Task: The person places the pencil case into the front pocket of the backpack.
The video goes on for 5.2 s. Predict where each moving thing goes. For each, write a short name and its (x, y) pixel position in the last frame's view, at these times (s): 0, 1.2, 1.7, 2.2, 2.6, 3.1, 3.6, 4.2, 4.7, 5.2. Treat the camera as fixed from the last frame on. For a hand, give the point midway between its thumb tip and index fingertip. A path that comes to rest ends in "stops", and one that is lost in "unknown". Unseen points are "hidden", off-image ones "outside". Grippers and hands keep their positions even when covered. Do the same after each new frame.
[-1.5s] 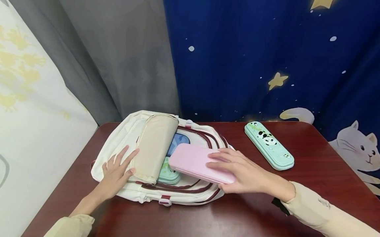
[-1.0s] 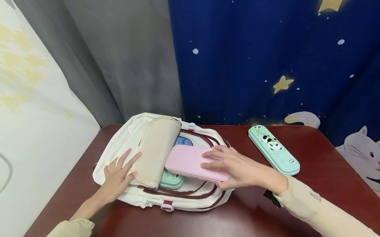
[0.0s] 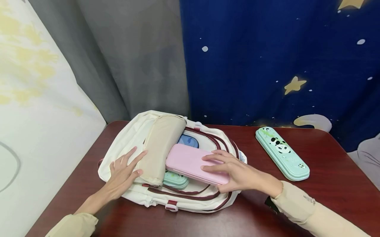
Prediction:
pink pencil case: (198, 165) (195, 166) (194, 157) (194, 147) (192, 149) (189, 146) (195, 146) stops
right hand: (207, 179) (206, 177) (204, 165) (202, 159) (199, 161) (191, 156) (204, 148) (215, 145) (215, 146) (211, 148)

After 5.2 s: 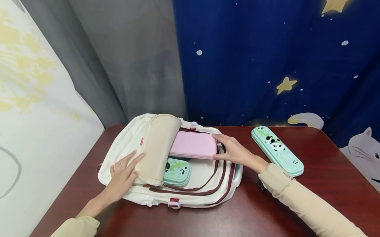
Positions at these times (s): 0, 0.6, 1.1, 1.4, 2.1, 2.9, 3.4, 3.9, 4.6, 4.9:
pink pencil case: (193, 145) (191, 145) (189, 144) (189, 144) (186, 144) stops
right hand: (208, 147) (203, 148) (199, 147) (196, 147) (191, 146) (190, 146) (189, 145) stops

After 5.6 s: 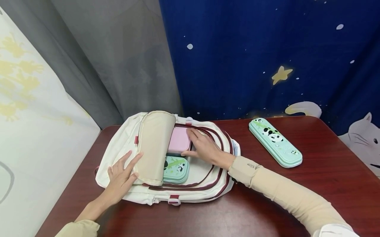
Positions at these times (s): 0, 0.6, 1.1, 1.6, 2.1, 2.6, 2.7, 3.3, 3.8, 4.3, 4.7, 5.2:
pink pencil case: (179, 140) (179, 141) (182, 143) (190, 144) (193, 143) (197, 142) (199, 143) stops
white backpack with maroon trim: (167, 157) (168, 158) (171, 159) (178, 160) (181, 160) (184, 160) stops
left hand: (137, 163) (137, 164) (139, 165) (147, 165) (151, 165) (154, 166) stops
right hand: (180, 142) (181, 142) (184, 143) (192, 144) (196, 143) (199, 143) (201, 143) (200, 141) (202, 141) (250, 133) (274, 140) (272, 145)

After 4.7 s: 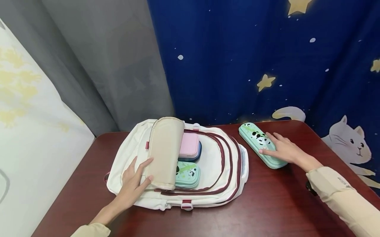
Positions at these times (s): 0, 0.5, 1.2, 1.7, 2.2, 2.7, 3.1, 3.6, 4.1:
mint green panda pencil case: (262, 145) (260, 144) (258, 143) (259, 143) (258, 130) (238, 131) (225, 137) (217, 149) (212, 165)
right hand: (261, 142) (259, 147) (259, 148) (261, 145) (262, 133) (245, 137) (234, 144) (227, 156) (222, 170)

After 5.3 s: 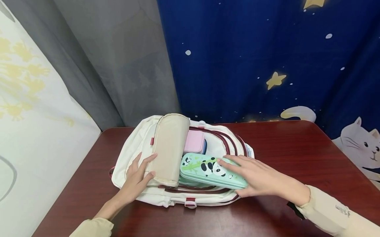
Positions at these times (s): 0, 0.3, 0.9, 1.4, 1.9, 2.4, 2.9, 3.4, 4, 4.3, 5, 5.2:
mint green panda pencil case: (213, 170) (212, 170) (208, 169) (205, 168) (205, 168) (202, 167) (199, 167) (197, 164) (198, 164) (206, 164) stops
right hand: (223, 176) (222, 176) (217, 174) (215, 173) (214, 173) (211, 171) (206, 169) (203, 168) (201, 167) (217, 163) (227, 165) (225, 164)

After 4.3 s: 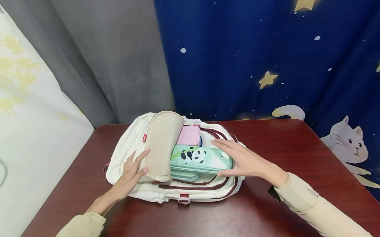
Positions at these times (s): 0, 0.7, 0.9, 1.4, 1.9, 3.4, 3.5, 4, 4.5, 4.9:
mint green panda pencil case: (200, 160) (200, 159) (199, 158) (196, 157) (194, 157) (192, 158) stops
right hand: (211, 159) (220, 161) (218, 160) (215, 159) (210, 160) (204, 160) (207, 161) (211, 161) (209, 160) (204, 159)

